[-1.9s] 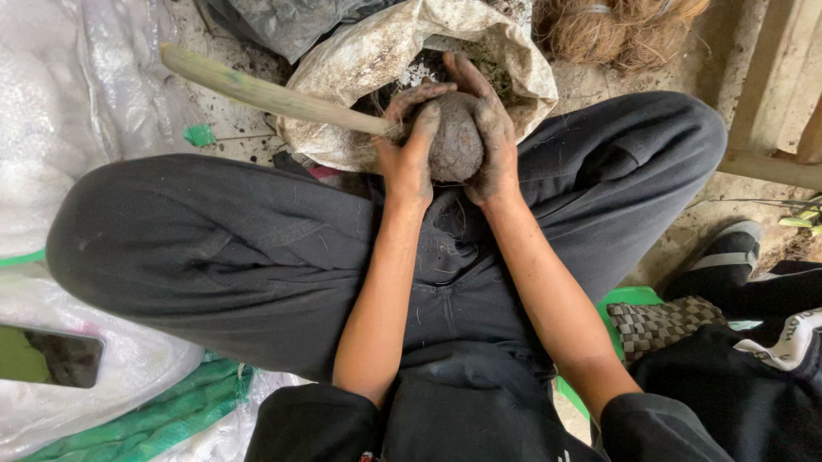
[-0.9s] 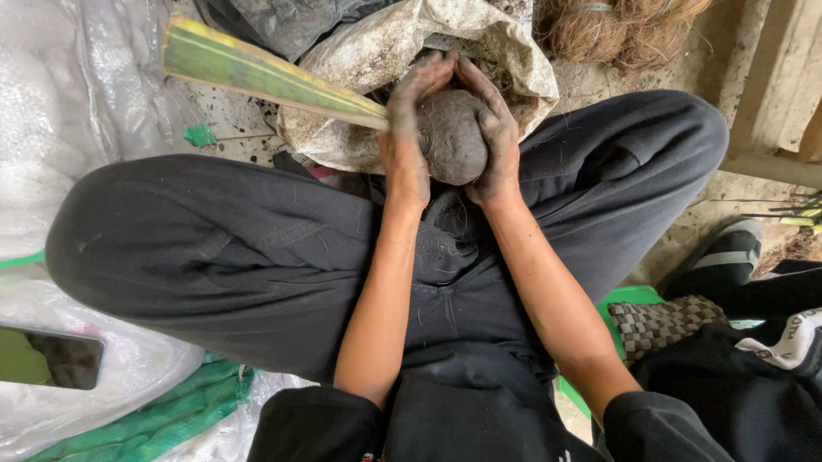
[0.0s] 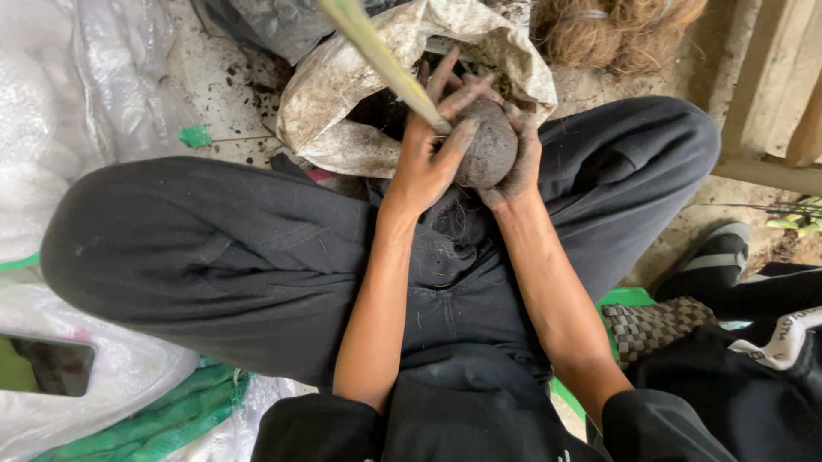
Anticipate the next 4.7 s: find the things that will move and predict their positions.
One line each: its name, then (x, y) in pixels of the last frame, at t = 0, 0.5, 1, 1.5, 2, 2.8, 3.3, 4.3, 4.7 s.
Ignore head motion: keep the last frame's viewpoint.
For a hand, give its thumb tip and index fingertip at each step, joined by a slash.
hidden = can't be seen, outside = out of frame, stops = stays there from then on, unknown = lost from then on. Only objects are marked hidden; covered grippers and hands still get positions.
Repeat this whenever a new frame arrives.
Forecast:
soil ball with snake plant leaf: (485, 144) (481, 133) (464, 149) (450, 136) (448, 140) (443, 144) (429, 137) (443, 146) (442, 139)
left hand: (476, 123)/(486, 88) (449, 107)/(441, 55) (441, 111)/(461, 93) (417, 110)/(436, 89) (422, 103)/(437, 86) (414, 97)/(430, 88) (387, 108)/(406, 93) (418, 99)/(427, 87) (415, 103)/(421, 91)
right hand: (528, 101)/(475, 79) (525, 119)/(495, 65) (493, 114)/(463, 74) (473, 124)/(480, 63) (485, 117)/(482, 56) (472, 113)/(437, 85) (444, 138)/(439, 70) (466, 112)/(437, 79) (462, 118)/(448, 73)

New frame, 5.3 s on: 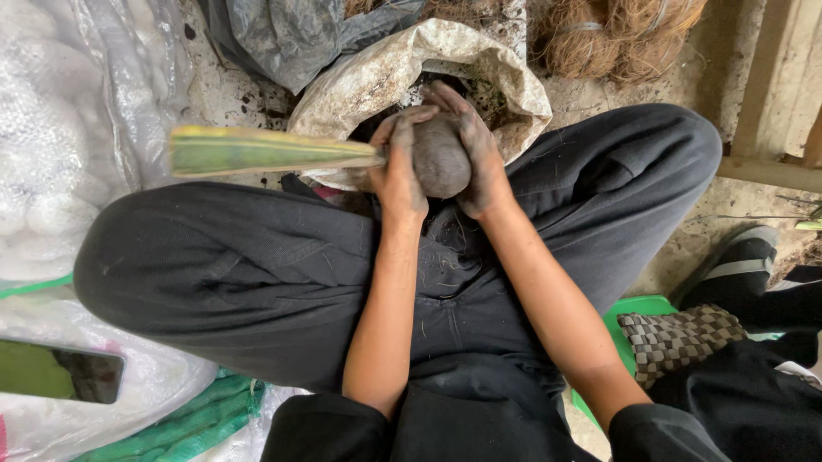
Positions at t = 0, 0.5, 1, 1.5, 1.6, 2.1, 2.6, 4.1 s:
soil ball with snake plant leaf: (438, 157) (445, 153) (438, 152) (440, 150) (437, 145) (442, 155) (445, 155) (461, 149)
left hand: (408, 118)/(424, 111) (414, 120)/(425, 107) (403, 123)/(421, 111) (416, 120)/(422, 105) (410, 125)/(421, 110) (414, 125)/(417, 110) (412, 118)/(429, 109) (451, 128)/(447, 99)
right hand: (473, 130)/(441, 92) (459, 131)/(453, 90) (465, 154)/(472, 78) (456, 134)/(453, 87) (431, 164)/(441, 103) (478, 127)/(475, 71) (470, 127)/(443, 93) (482, 117)/(455, 91)

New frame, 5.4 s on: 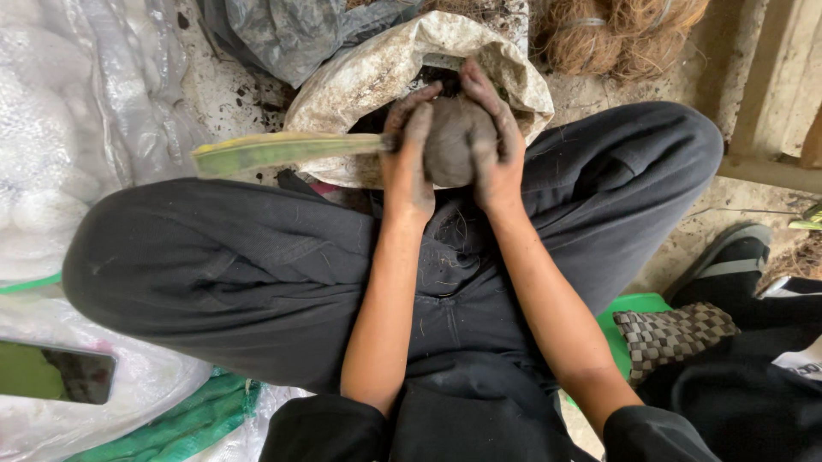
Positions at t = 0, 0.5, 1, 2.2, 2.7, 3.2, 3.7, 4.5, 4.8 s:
left hand: (427, 117)/(430, 98) (414, 121)/(408, 109) (425, 117)/(431, 106) (445, 120)/(436, 102) (425, 119)/(422, 102) (437, 120)/(423, 95) (431, 116)/(433, 104) (438, 127)/(428, 108) (440, 124)/(422, 103)
right hand: (472, 126)/(466, 72) (478, 138)/(473, 72) (468, 134)/(451, 86) (476, 121)/(461, 80) (483, 142)/(471, 77) (479, 125)/(457, 87) (470, 147)/(458, 98) (457, 146)/(449, 102) (464, 118)/(448, 106)

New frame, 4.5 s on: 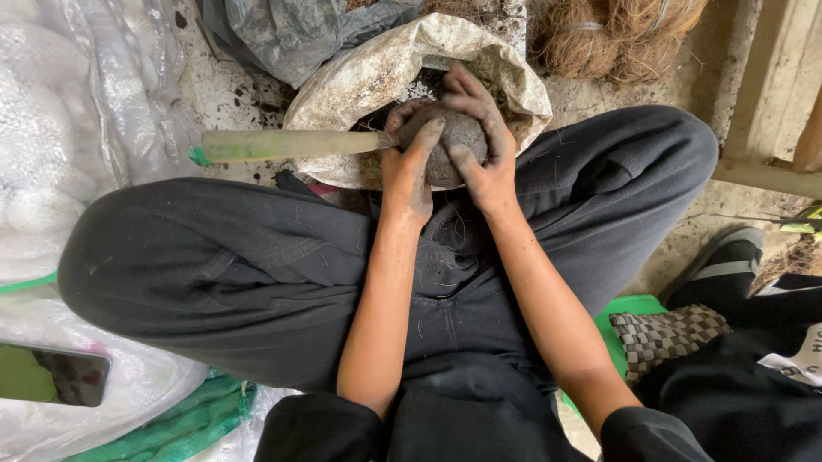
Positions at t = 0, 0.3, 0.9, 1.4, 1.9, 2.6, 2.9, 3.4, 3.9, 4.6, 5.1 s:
left hand: (436, 129)/(427, 109) (439, 126)/(420, 104) (443, 126)/(446, 110) (412, 121)/(426, 107) (406, 115)/(438, 103) (409, 122)/(430, 96) (423, 125)/(443, 97) (410, 119)/(434, 102) (417, 117)/(438, 99) (417, 121)/(439, 103) (410, 117)/(439, 105)
right hand: (456, 148)/(448, 104) (463, 120)/(447, 108) (485, 122)/(458, 87) (477, 157)/(466, 84) (472, 127)/(447, 90) (467, 143)/(459, 87) (483, 122)/(471, 81) (478, 143)/(467, 86) (478, 123)/(448, 91) (479, 126)/(448, 90) (476, 156)/(467, 92)

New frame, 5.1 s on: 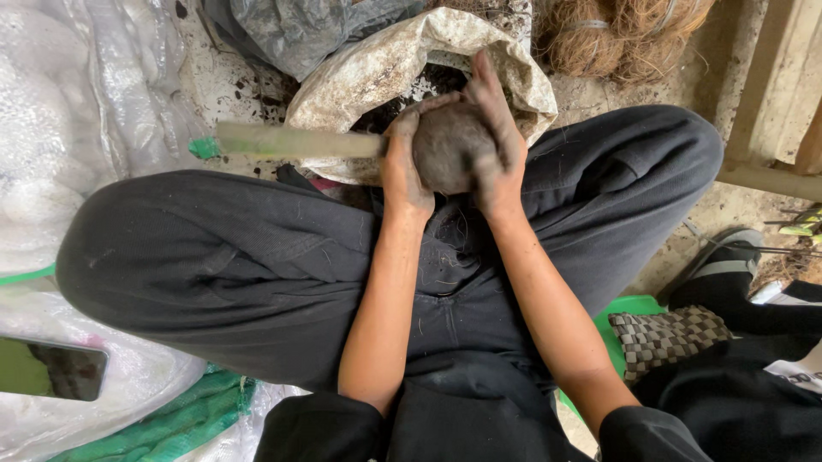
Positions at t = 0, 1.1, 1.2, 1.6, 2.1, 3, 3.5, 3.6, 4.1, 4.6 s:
left hand: (413, 113)/(443, 101) (413, 119)/(440, 110) (407, 120)/(427, 100) (410, 115)/(436, 101) (428, 119)/(448, 107) (429, 131)/(456, 117) (426, 128)/(434, 104) (412, 118)/(414, 95) (404, 122)/(425, 95) (417, 126)/(439, 110)
right hand: (480, 153)/(472, 89) (484, 140)/(459, 83) (459, 147)/(447, 93) (456, 155)/(449, 100) (500, 108)/(453, 91) (487, 113)/(464, 103) (468, 119)/(448, 106) (463, 136)/(454, 112) (477, 141)/(472, 104) (485, 126)/(454, 113)

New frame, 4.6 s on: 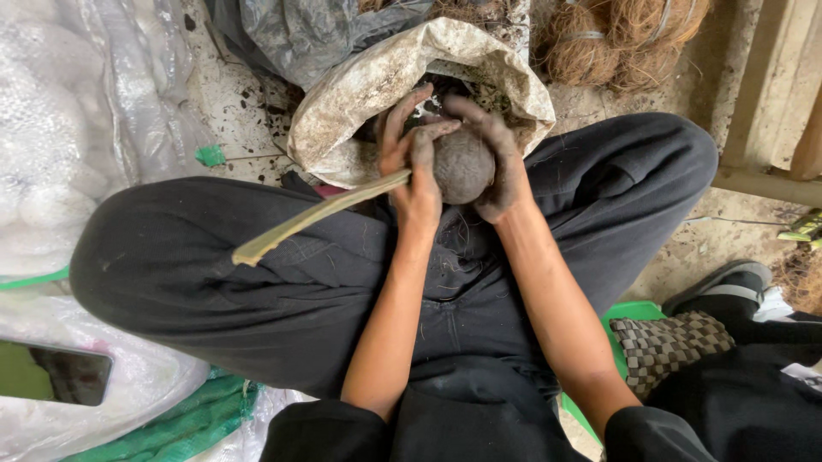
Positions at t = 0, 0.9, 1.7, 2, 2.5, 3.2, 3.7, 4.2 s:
soil ball with snake plant leaf: (461, 164) (456, 158) (455, 160) (454, 161) (450, 157) (441, 150) stops
left hand: (419, 134)/(440, 118) (416, 125)/(433, 115) (410, 131)/(442, 124) (408, 134)/(437, 116) (417, 127)/(426, 110) (405, 124)/(409, 112) (402, 124)/(408, 111) (403, 130)/(393, 120)
right hand: (486, 133)/(454, 121) (467, 145)/(462, 116) (483, 142)/(465, 113) (469, 143)/(461, 121) (489, 140)/(469, 104) outside (409, 24)/outside outside

